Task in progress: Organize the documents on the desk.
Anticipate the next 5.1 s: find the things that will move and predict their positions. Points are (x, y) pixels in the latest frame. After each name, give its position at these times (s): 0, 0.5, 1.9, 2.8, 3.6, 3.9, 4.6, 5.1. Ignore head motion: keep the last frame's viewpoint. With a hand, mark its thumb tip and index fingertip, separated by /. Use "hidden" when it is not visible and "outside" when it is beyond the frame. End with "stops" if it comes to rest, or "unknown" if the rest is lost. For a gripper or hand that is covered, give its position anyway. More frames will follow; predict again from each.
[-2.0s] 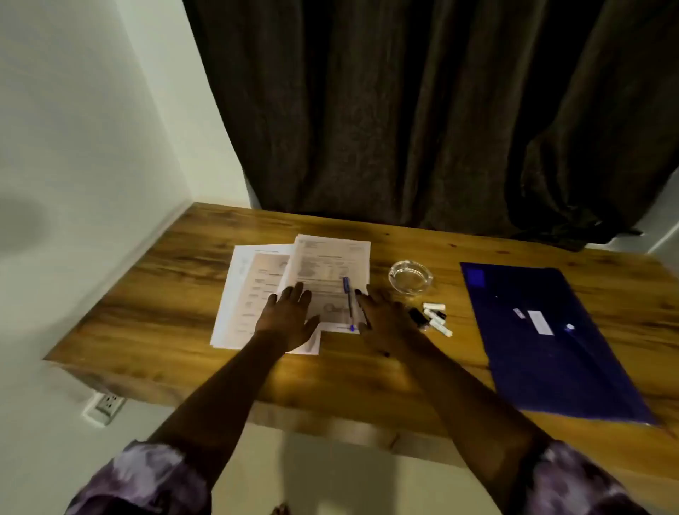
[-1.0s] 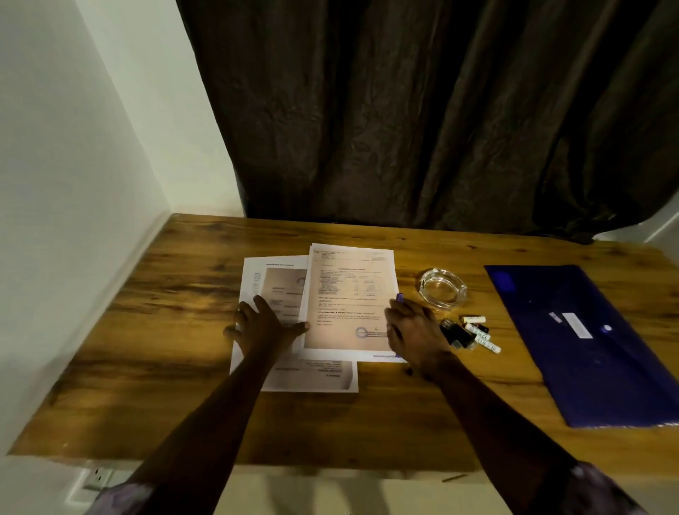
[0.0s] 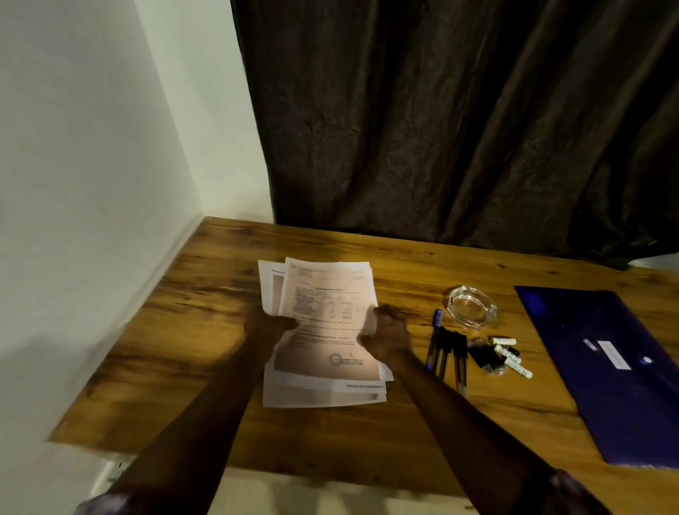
stack of printed documents: (324, 331) (320, 324) (337, 324) (335, 310) (340, 320) (349, 308) (289, 264) (335, 280)
left hand: (300, 325)/(280, 310) (289, 329)/(291, 317) (284, 325)/(286, 324) (290, 305)/(291, 300) (305, 313)/(301, 301) (294, 302)/(301, 304) (241, 261)/(248, 257) (283, 266)/(294, 273)
right hand: (358, 339)/(376, 312) (366, 315)/(366, 307) (411, 322)/(407, 317) (408, 318)/(400, 314) (382, 320)/(392, 311) (397, 312)/(393, 306) (467, 290)/(458, 294) (403, 295)/(396, 289)

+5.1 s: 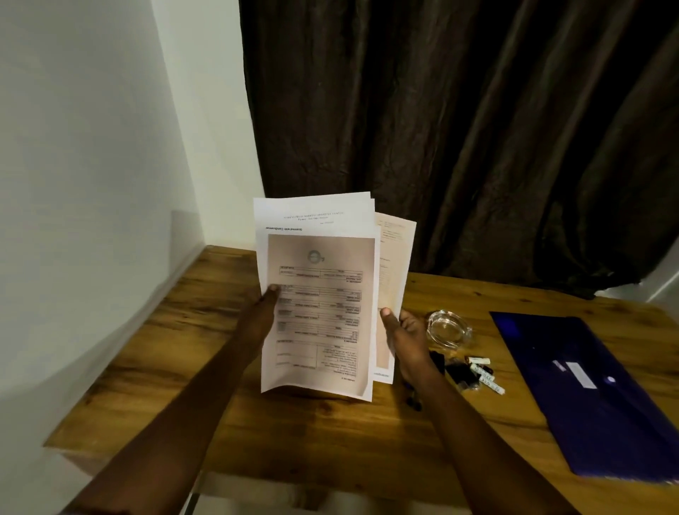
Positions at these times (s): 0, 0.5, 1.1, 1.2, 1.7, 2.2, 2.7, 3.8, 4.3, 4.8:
stack of printed documents: (323, 295) (323, 296) (346, 292) (349, 293) (347, 296) (347, 284) (342, 287) (307, 318) (324, 294) (323, 300)
left hand: (278, 283)/(287, 291) (279, 289)/(288, 290) (294, 281)/(305, 287) (293, 282)/(305, 288) (283, 290)/(288, 290) (305, 293)/(310, 287) (305, 306)/(305, 302) (260, 288)/(275, 282) (271, 284)/(258, 264) (275, 320)/(272, 299)
right hand: (383, 312)/(378, 307) (367, 316)/(365, 308) (383, 305)/(385, 300) (386, 305)/(385, 301) (388, 308)/(383, 309) (377, 296)/(380, 288) (368, 312)/(369, 306) (374, 294)/(382, 263) (376, 298)/(379, 293) (371, 321)/(375, 316)

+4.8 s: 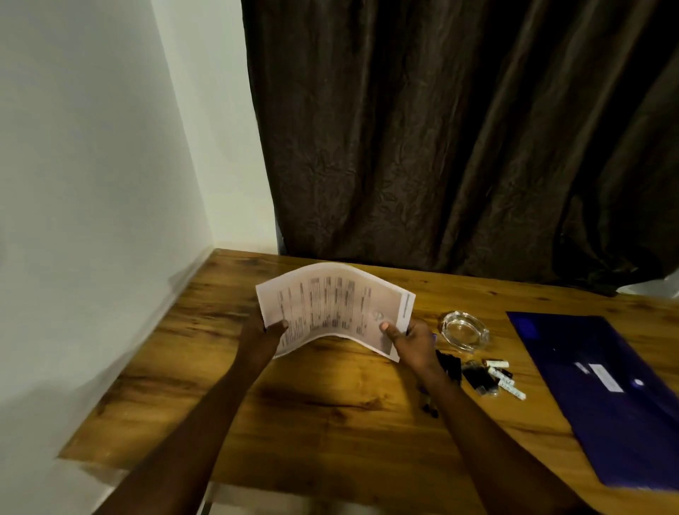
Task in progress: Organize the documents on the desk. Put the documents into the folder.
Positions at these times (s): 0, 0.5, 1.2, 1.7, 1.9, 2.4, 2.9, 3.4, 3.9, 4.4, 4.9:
stack of printed documents: (334, 305) (332, 306) (343, 275) (342, 289) (351, 279) (347, 290) (347, 285) (362, 294) (473, 308) (563, 354) (598, 383)
purple plastic folder: (607, 395) (607, 395) (607, 395) (607, 395) (607, 395) (607, 395) (607, 395) (607, 395) (607, 395) (607, 395) (630, 420)
left hand: (285, 326)/(282, 305) (292, 326)/(274, 307) (299, 264)/(302, 263) (309, 302)/(311, 298) (306, 294)/(308, 286) (311, 315)/(309, 311) (311, 320)/(308, 315) (326, 304)/(327, 303) (438, 342)/(433, 330) (538, 361)/(528, 352) (581, 384)/(566, 374)
right hand: (385, 325)/(388, 319) (396, 302)/(394, 299) (381, 249)/(436, 210) (377, 300)/(378, 293) (381, 295)/(384, 288) (378, 316)/(378, 309) (376, 317)/(378, 310) (397, 313)/(396, 304) (504, 338)/(500, 326) (634, 360)/(626, 375) (676, 360)/(644, 371)

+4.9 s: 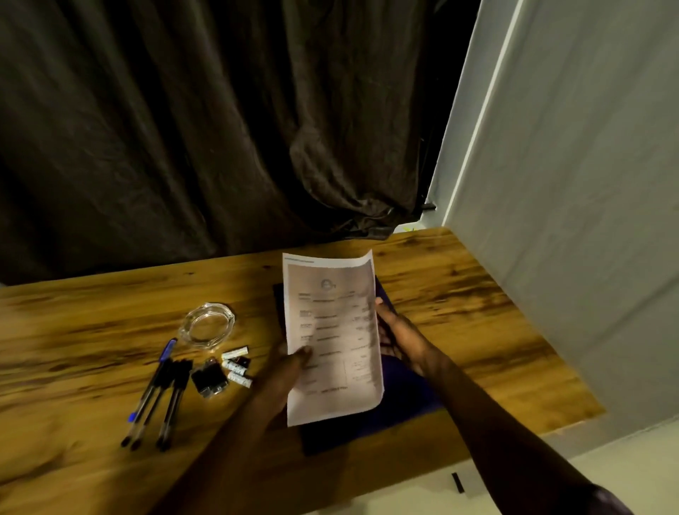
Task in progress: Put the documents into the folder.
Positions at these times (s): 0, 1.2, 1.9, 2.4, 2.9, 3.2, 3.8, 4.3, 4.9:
stack of printed documents: (332, 338) (393, 302) (440, 293) (449, 301) (458, 326) (456, 333) (436, 349) (437, 342) (418, 345)
purple plastic folder: (355, 366) (343, 328) (339, 320) (331, 313) (331, 314) (332, 316) (333, 318) (332, 322) (339, 328)
left hand: (312, 345)/(307, 338) (325, 312)/(330, 307) (402, 344)/(372, 306) (414, 347)/(408, 335) (394, 358)/(374, 327) (372, 354)/(373, 326) (398, 345)/(378, 352) (379, 354)/(377, 348) (373, 356)/(377, 344)
right hand: (374, 300)/(358, 317) (422, 304)/(414, 304) (464, 299)/(456, 297) (471, 303)/(472, 298) (471, 314)/(478, 311) (472, 320)/(476, 317) (451, 327)/(462, 334) (461, 322)/(474, 330) (438, 336)/(448, 328)

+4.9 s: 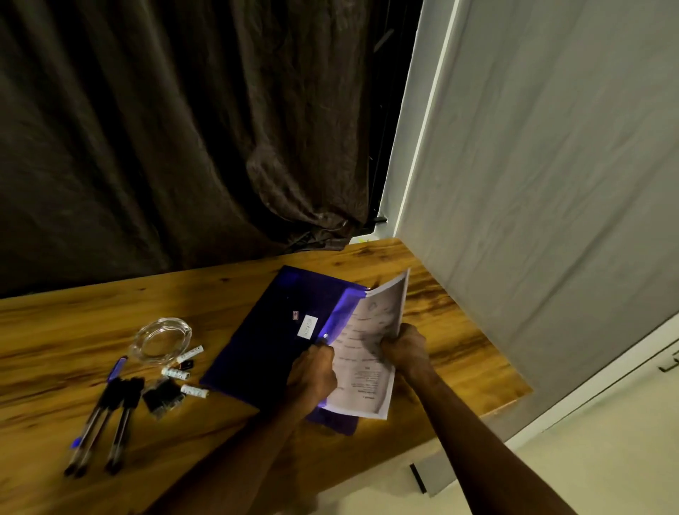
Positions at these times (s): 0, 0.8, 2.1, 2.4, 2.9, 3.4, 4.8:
stack of printed documents: (363, 350) (337, 350) (303, 327) (301, 327) (303, 325) (288, 328) (310, 356)
purple plastic folder: (289, 342) (289, 339) (308, 334) (308, 333) (314, 333) (298, 336) (314, 359)
left hand: (322, 366)/(326, 354) (326, 363)/(337, 345) (324, 362)/(332, 334) (321, 365)/(332, 337) (331, 376)/(338, 365) (281, 377)/(287, 369) (308, 391)/(305, 356)
right hand: (380, 341)/(390, 333) (359, 343)/(375, 340) (346, 346)/(342, 342) (341, 345)/(339, 345) (362, 331)/(365, 338) (335, 318)/(336, 326) (342, 338)/(351, 332)

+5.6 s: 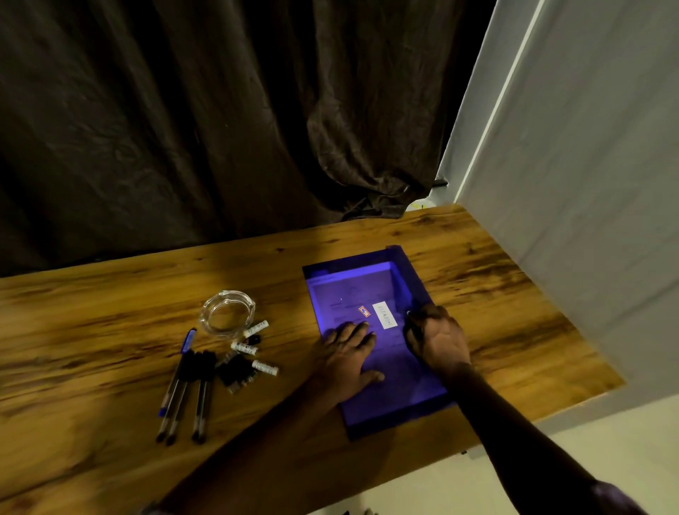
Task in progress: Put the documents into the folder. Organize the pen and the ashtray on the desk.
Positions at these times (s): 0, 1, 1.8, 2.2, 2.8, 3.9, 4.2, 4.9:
stack of printed documents: (380, 340) (380, 340) (380, 340) (389, 340) (387, 340) (410, 328) (406, 330) (388, 340)
purple plastic folder: (383, 339) (383, 339) (386, 340) (395, 342) (394, 339) (417, 330) (411, 331) (393, 336)
left hand: (384, 374)/(374, 329) (384, 374)/(375, 330) (386, 375)/(375, 334) (395, 371)/(384, 350) (393, 299)/(398, 289) (383, 333)/(373, 322) (334, 345)/(332, 337) (237, 385)/(240, 368)
right hand: (410, 334)/(413, 328) (408, 331)/(411, 322) (410, 338)/(413, 321) (415, 338)/(411, 312) (420, 328)/(408, 311) (411, 330)/(425, 310) (367, 340)/(372, 322) (259, 384)/(260, 357)

